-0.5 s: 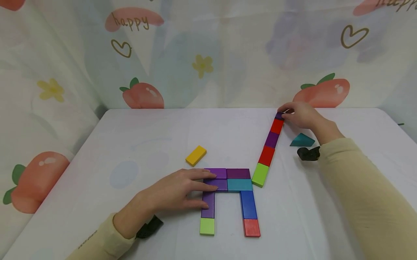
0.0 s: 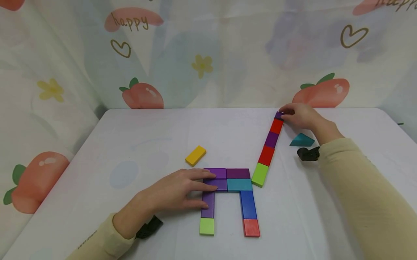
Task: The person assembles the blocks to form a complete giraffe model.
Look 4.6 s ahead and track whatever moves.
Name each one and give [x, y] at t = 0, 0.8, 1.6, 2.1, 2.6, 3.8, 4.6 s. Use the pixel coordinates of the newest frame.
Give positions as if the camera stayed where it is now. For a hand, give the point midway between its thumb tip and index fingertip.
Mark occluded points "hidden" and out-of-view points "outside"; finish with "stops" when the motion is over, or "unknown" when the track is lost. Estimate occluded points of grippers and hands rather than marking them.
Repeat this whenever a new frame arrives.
teal triangular block: [302, 140] [302, 140] [302, 140] [302, 140] [301, 140] [295, 126] [294, 122]
right hand: [287, 115] [287, 116] [298, 119] [300, 128] [302, 140] [301, 124] [299, 121]

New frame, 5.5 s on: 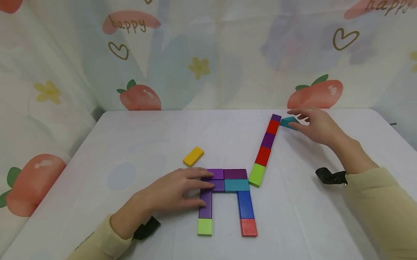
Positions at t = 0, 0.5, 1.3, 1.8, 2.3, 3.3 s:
left hand: [217, 196] [205, 173] [203, 157] [201, 158] [198, 165] unknown
right hand: [295, 120] [276, 138] [248, 170] [242, 187] [243, 191] unknown

